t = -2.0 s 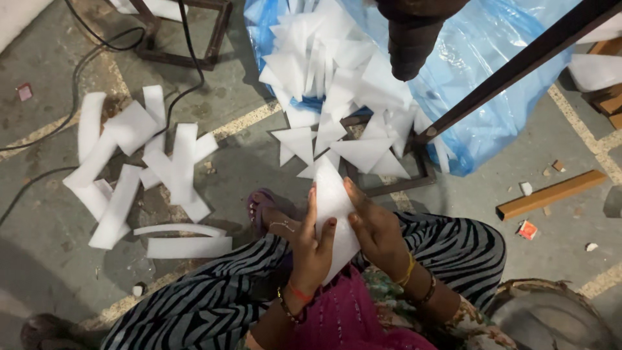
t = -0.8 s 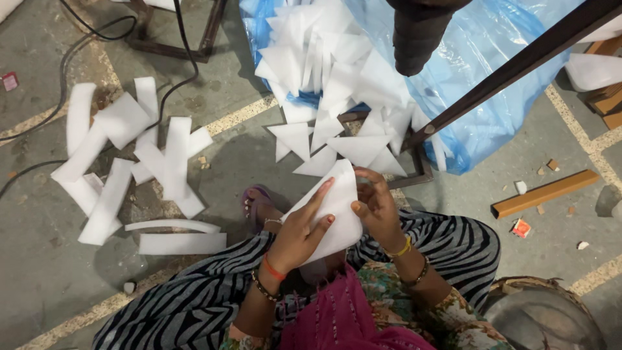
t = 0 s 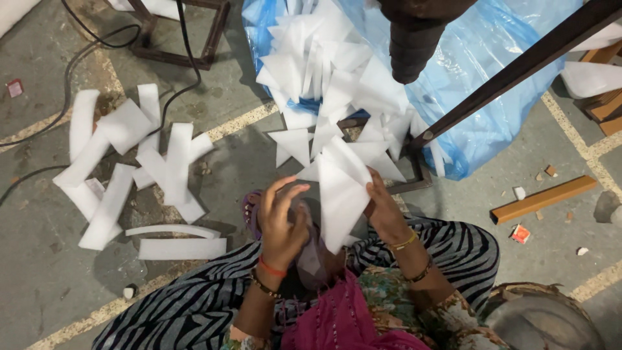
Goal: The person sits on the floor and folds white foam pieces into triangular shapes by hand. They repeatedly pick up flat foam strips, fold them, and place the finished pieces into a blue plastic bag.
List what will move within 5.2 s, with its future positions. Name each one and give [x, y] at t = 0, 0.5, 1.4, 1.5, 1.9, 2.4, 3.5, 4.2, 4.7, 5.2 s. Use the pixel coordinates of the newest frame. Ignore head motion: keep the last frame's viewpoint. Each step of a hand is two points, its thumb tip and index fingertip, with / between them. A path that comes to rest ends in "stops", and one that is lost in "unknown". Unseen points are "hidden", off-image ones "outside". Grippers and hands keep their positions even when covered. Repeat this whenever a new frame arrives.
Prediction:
white foam corner cap: [342, 192] [340, 195] [339, 193] [328, 205] [325, 200] [340, 199] [376, 153] [336, 196] [334, 198] [343, 191]
left hand: [304, 209]/[309, 191] [333, 291]/[385, 294] [268, 220]/[285, 211] [278, 212]/[287, 197] [306, 208]/[296, 186] [339, 216]/[334, 190] [364, 156]/[373, 116] [333, 217]/[333, 184] [333, 213]/[330, 182] [340, 216]/[342, 199]
right hand: [369, 183]/[356, 168] [362, 184]/[349, 172] [349, 214]/[354, 209] [342, 221]/[342, 224] [359, 192]/[349, 178] [357, 202]/[358, 177] [416, 170]/[406, 111] [340, 214]/[352, 175] [338, 210]/[346, 177] [379, 177]/[353, 157]

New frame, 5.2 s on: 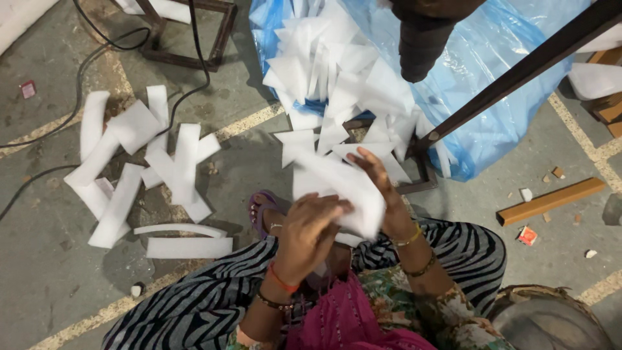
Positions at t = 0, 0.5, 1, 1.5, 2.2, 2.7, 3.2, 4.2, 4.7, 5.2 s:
white foam corner cap: [345, 192] [337, 181] [337, 187] [341, 189] [346, 188] [353, 193] [366, 182] [369, 159] [343, 222] [356, 238]
left hand: [342, 217]/[344, 200] [321, 201]/[305, 178] [330, 201]/[315, 171] [342, 209]/[327, 171] [348, 212]/[333, 173] [353, 211]/[340, 173] [360, 204]/[360, 160] [374, 181]/[360, 120] [350, 244]/[331, 207] [356, 249]/[345, 210]
right hand: [381, 178]/[356, 158] [354, 191]/[360, 154] [366, 195]/[363, 160] [370, 206]/[364, 167] [369, 200]/[366, 169] [378, 202]/[373, 176] [422, 198]/[387, 170] [394, 175]/[395, 134] [366, 228]/[357, 202] [384, 246]/[362, 194]

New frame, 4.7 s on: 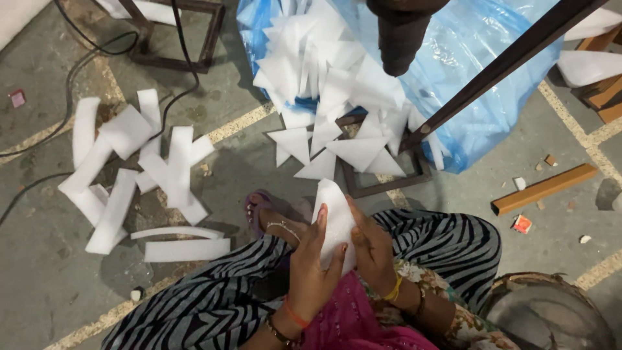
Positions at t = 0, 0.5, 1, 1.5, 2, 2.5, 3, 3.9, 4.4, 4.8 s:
white foam corner cap: [333, 222] [347, 237] [356, 264] [339, 239] [529, 154] hidden hidden hidden hidden hidden
white foam triangle: [359, 152] [359, 152] [359, 152] [359, 152] [359, 152] [334, 152] [329, 160] [348, 171] [354, 178] [318, 197]
white foam strip: [179, 166] [179, 166] [179, 166] [179, 166] [179, 166] [164, 165] [167, 150] [339, 217] [356, 222] [323, 242]
white foam strip: [171, 186] [171, 186] [171, 186] [171, 186] [171, 186] [171, 186] [161, 168] [320, 148] [324, 163] [324, 163]
left hand: [341, 244]/[321, 207] [348, 248]/[336, 210] [360, 263]/[360, 225] [346, 258]/[341, 212] [206, 211]/[196, 203] [199, 202]/[165, 203] [201, 188]/[173, 174] [338, 204]/[320, 172] [325, 206]/[323, 200] [311, 201]/[311, 188]
right hand: [357, 227]/[348, 201] [375, 245]/[353, 193] [377, 207]/[355, 197] [355, 246]/[350, 225] [494, 188]/[501, 185] [367, 151]/[372, 136] [353, 179]/[360, 162] [348, 188]/[342, 180] [361, 183]/[352, 180] [338, 202]/[327, 203]

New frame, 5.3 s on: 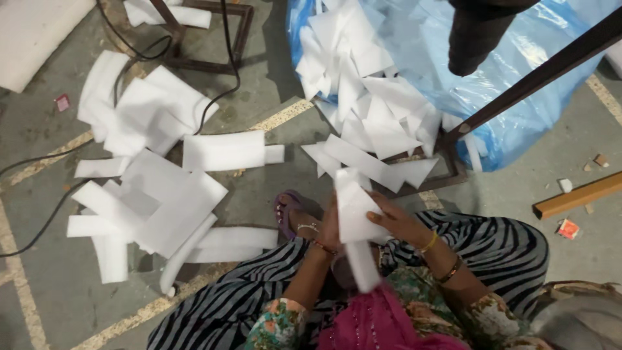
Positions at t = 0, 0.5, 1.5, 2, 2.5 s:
white foam triangle: [358, 212] [374, 207] [369, 207] [370, 209] [377, 214]
white foam strip: [358, 248] [353, 226] [353, 222] [352, 229] [356, 236]
left hand: [339, 196]/[353, 188] [349, 194]/[341, 167] [335, 191]/[334, 167] [343, 186]/[340, 169] [345, 189]/[349, 174]
right hand: [368, 212]/[362, 194] [379, 217]/[383, 180] [382, 221]/[384, 191] [384, 229]/[391, 194] [388, 231]/[392, 196]

